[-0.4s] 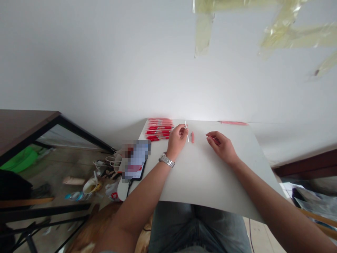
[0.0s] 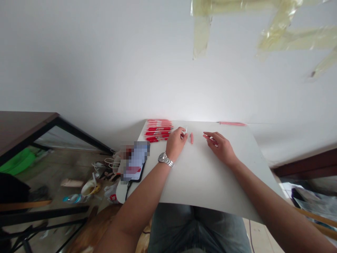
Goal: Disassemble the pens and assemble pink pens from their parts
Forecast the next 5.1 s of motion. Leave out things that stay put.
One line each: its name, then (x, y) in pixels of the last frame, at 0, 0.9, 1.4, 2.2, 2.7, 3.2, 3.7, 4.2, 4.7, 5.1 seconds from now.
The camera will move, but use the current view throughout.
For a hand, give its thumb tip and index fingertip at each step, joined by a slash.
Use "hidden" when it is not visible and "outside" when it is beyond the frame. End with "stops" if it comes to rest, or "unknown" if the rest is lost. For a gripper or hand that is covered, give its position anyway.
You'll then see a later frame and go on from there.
left hand: (188, 134)/(187, 132) (190, 136)/(189, 135) (189, 134)/(190, 134) (200, 140)/(199, 139) (196, 138)/(196, 137) (196, 138)/(196, 137) (191, 134)/(194, 135) (188, 134)/(191, 133) stops

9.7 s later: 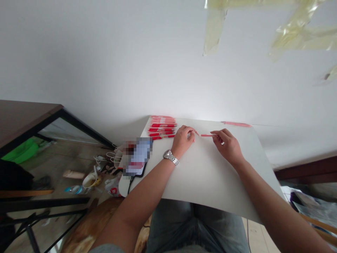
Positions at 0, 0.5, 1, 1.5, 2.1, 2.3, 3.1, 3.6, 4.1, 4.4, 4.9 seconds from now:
pink pen barrel with clip: (208, 135) (209, 134) (215, 130) (219, 128) (216, 128) (213, 130) (208, 134) (205, 134) (204, 135) stops
left hand: (193, 132)/(196, 133) (195, 133)/(197, 134) (218, 157)/(221, 152) (217, 152)/(219, 147) (213, 154)/(214, 154) (211, 149)/(213, 150) (187, 132)/(188, 133) stops
right hand: (214, 137)/(211, 134) (215, 135)/(213, 134) (222, 131)/(221, 131) (226, 130)/(224, 131) (224, 131)/(223, 130) (219, 133)/(220, 133) (213, 138)/(213, 136) (210, 138)/(211, 138) (208, 140)/(207, 139) (208, 140)/(206, 138) (207, 141)/(205, 137)

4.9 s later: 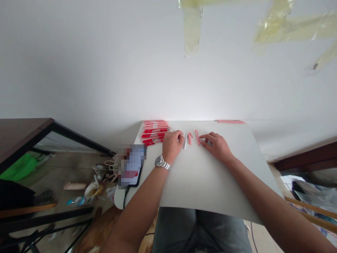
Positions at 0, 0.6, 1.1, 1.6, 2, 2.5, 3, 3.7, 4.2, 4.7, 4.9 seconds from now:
left hand: (181, 136)/(183, 137) (179, 135)/(181, 138) (175, 131)/(178, 131) (176, 131)/(179, 131) (178, 131)/(181, 132) (179, 131)/(182, 132) (180, 133)/(181, 133) (183, 136)/(182, 135) (182, 136)/(182, 137) (185, 133)/(186, 133) (189, 135)/(189, 136)
right hand: (202, 142)/(200, 138) (203, 141)/(201, 138) (208, 136)/(208, 137) (211, 134)/(213, 138) (206, 138)/(204, 134) (201, 144)/(195, 137) (206, 140)/(202, 139) (206, 139)/(206, 137) stops

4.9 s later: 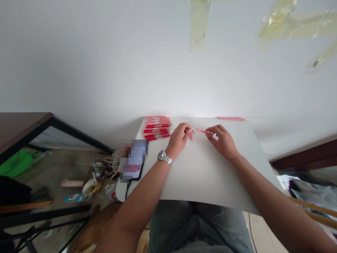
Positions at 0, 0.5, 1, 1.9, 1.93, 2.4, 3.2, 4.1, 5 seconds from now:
short pink pen grip section: (191, 136) (191, 136) (191, 136) (191, 136) (191, 136) (191, 136) (191, 136) hidden (201, 138)
left hand: (190, 130)/(191, 131) (192, 131)/(194, 131) (193, 133)/(195, 133) (193, 133)/(195, 132) (193, 133)/(195, 132) (190, 132)/(191, 129) (193, 134)/(194, 128) (199, 147)/(199, 144) (200, 145)/(198, 145)

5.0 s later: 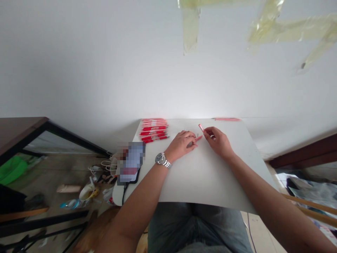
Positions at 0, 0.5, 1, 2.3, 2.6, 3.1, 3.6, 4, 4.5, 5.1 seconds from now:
pink pen barrel with clip: (202, 130) (202, 130) (201, 131) (196, 135) stops
short pink pen grip section: (198, 139) (198, 137) (199, 137) hidden (192, 137) stops
left hand: (197, 146)/(195, 146) (196, 145)/(196, 145) (199, 147)/(198, 147) (192, 139)/(190, 141) (190, 137)/(190, 138) (187, 134)/(187, 134) (186, 132)/(185, 133) (184, 129)/(186, 126) (184, 127)/(183, 126) (187, 129)/(185, 129)
right hand: (205, 133)/(205, 133) (203, 135)/(205, 133) (202, 135)/(204, 134) (199, 139)/(199, 138) (199, 138)/(199, 137) stops

